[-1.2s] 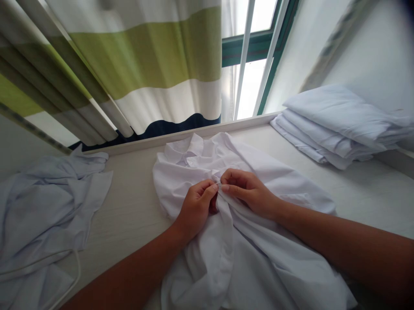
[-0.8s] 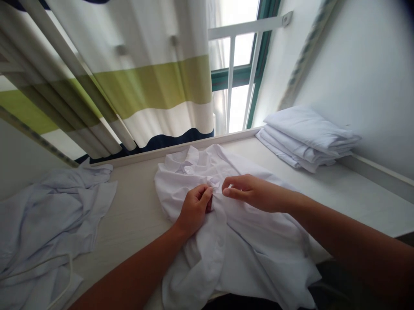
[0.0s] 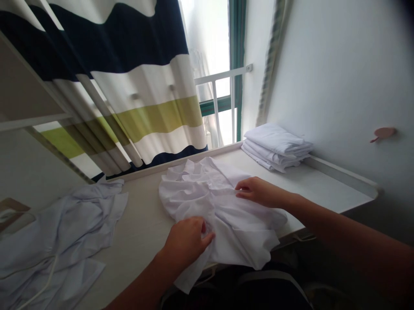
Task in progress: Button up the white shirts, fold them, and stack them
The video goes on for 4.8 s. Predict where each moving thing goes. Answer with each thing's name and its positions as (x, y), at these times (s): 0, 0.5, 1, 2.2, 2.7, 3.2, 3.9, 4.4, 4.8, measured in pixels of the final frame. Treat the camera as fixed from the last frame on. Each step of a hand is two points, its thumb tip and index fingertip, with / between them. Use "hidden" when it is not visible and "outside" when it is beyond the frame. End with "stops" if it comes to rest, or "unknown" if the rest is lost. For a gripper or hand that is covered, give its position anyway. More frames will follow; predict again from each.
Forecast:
white button-up shirt: (218, 211) (215, 207) (210, 207) (207, 199) (207, 201) stops
left hand: (212, 233)/(204, 235) (196, 194)/(192, 199) (193, 187)/(190, 192) (196, 187)/(195, 194) (194, 187)/(195, 193) (197, 187)/(197, 194) (196, 187)/(195, 195) (197, 188)/(196, 195) (197, 188)/(199, 195)
right hand: (237, 196)/(238, 198) (216, 181)/(220, 185) (196, 182)/(200, 185) (200, 184)/(197, 185) (199, 190)/(197, 190) (200, 189)/(198, 193) (203, 191)/(198, 193) (201, 190)/(197, 193) (200, 191)/(198, 195)

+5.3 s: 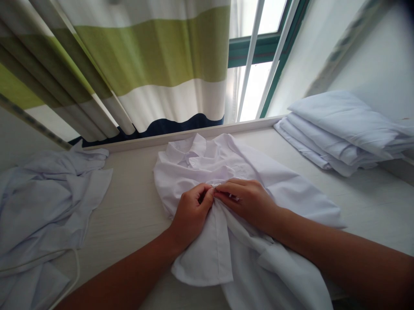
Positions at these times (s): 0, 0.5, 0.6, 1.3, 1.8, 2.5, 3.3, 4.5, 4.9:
left hand: (215, 189)/(217, 198) (214, 188)/(216, 199) (214, 188)/(215, 199) (217, 196)/(218, 203) (216, 195)/(215, 203) (223, 200)/(218, 204) (220, 197)/(217, 203) (218, 194)/(218, 199) (220, 193)/(220, 201)
right hand: (217, 194)/(214, 196) (219, 191)/(216, 194) (218, 191)/(217, 192) (218, 189)/(217, 185) (218, 192)/(215, 189) (218, 191)/(218, 191) (218, 193)/(221, 191) stops

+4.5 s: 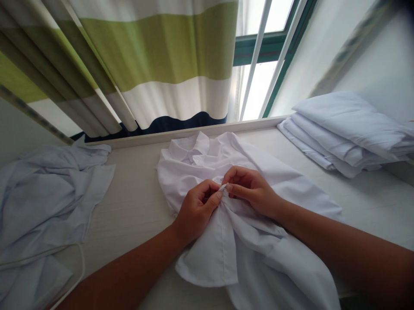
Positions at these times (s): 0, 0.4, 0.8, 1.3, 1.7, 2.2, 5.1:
white button-up shirt: (237, 219) (236, 219) (237, 219) (236, 221) (236, 221) (237, 221) (253, 216)
left hand: (223, 191)/(223, 197) (225, 191)/(224, 198) (226, 191)/(226, 199) (226, 193)/(227, 201) (225, 191)/(223, 193) (225, 190)/(224, 193) (225, 196)/(219, 207)

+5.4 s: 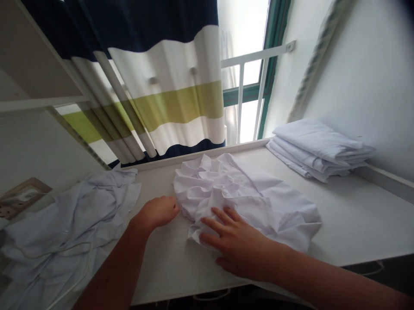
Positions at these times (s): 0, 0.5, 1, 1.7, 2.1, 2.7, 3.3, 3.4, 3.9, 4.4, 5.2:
white button-up shirt: (239, 202) (241, 197) (241, 200) (239, 208) (244, 198) (238, 185) (233, 205) (234, 207) (235, 216) (236, 216) (223, 203)
left hand: (182, 208)/(176, 215) (214, 193)/(215, 194) (190, 178)/(195, 184) (192, 214)/(183, 221) (185, 183)/(185, 183) (148, 211)/(154, 203) (109, 138)/(97, 142) (132, 126)/(113, 128) (233, 242)/(233, 240) (234, 252)/(237, 228) (200, 183)/(201, 183)
right hand: (218, 258)/(201, 240) (249, 176)/(247, 178) (261, 166)/(263, 164) (270, 295)/(240, 227) (278, 211)/(269, 202) (324, 174)/(324, 166) (257, 232)/(247, 229) (238, 248)/(224, 241) (242, 187)/(240, 190) (197, 201)/(197, 198) (204, 181)/(204, 181)

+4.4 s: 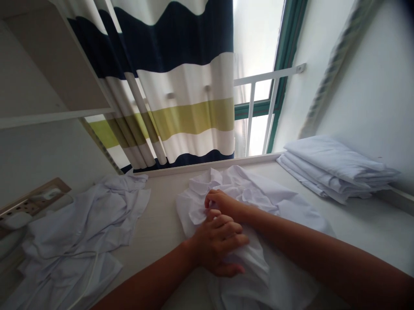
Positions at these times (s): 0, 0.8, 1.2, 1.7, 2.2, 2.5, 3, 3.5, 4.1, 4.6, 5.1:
white button-up shirt: (249, 232) (235, 218) stops
left hand: (248, 273)/(251, 246) (212, 194)/(212, 194) (213, 195)/(211, 192) (207, 192)/(208, 191) (201, 187)/(204, 189) (203, 188)/(204, 198) (214, 198)/(213, 203) (219, 198)/(216, 203) (205, 194)/(210, 194) (212, 193)/(209, 194) (212, 193)/(213, 199)
right hand: (207, 213)/(208, 209) (215, 193)/(215, 193) (216, 191)/(216, 190) (218, 186)/(220, 187) (217, 192)/(215, 188) (214, 196)/(210, 195) (215, 197)/(212, 191) (215, 196)/(213, 198) (218, 188)/(217, 193) (214, 195)/(216, 199) (214, 197)/(214, 198)

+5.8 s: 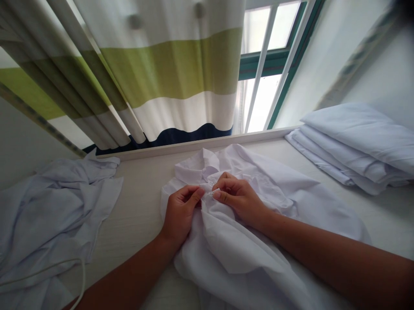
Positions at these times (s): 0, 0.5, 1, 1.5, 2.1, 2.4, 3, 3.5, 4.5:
left hand: (206, 190)/(205, 192) (207, 193)/(207, 195) (213, 199)/(209, 191) (213, 197)/(209, 191) (213, 195)/(214, 189) (213, 196)/(211, 193) stops
right hand: (212, 194)/(212, 198) (212, 193)/(213, 200) (214, 192)/(220, 199) (212, 194)/(216, 196) (212, 196)/(207, 190) (213, 195)/(215, 195) stops

